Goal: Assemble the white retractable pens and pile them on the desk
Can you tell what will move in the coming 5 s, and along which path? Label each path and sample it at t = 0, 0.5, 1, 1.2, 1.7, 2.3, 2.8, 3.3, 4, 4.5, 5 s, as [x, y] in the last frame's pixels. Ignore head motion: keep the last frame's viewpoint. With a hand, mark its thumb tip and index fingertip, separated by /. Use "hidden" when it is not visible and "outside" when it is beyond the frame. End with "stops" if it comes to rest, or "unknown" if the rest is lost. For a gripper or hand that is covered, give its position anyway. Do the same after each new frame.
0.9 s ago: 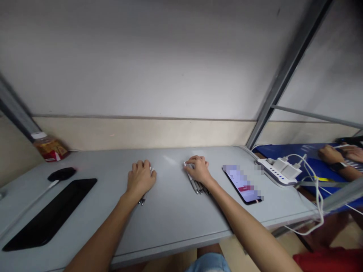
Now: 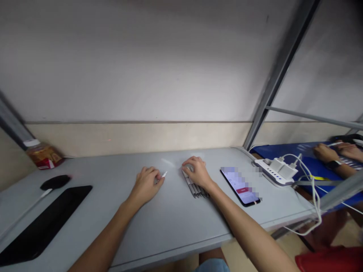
white retractable pen: [161, 178] [172, 173] [173, 171] [172, 173] [172, 171] [173, 172] [175, 174] [176, 172] stops
left hand: [164, 177]/[159, 182] [170, 177]/[170, 178] [164, 174]/[167, 176] [163, 173]/[163, 179] [163, 173]/[163, 181] [165, 175]/[167, 175] [165, 176]/[167, 177] [165, 176]/[170, 174] [163, 176]/[167, 174] stops
right hand: [184, 168]/[182, 166] [181, 164]/[185, 175] [182, 165]/[184, 177] [181, 167]/[183, 180] [181, 168]/[180, 174] [181, 168]/[180, 174] [182, 174]/[180, 175] [187, 173]/[181, 170] [191, 168]/[185, 167] stops

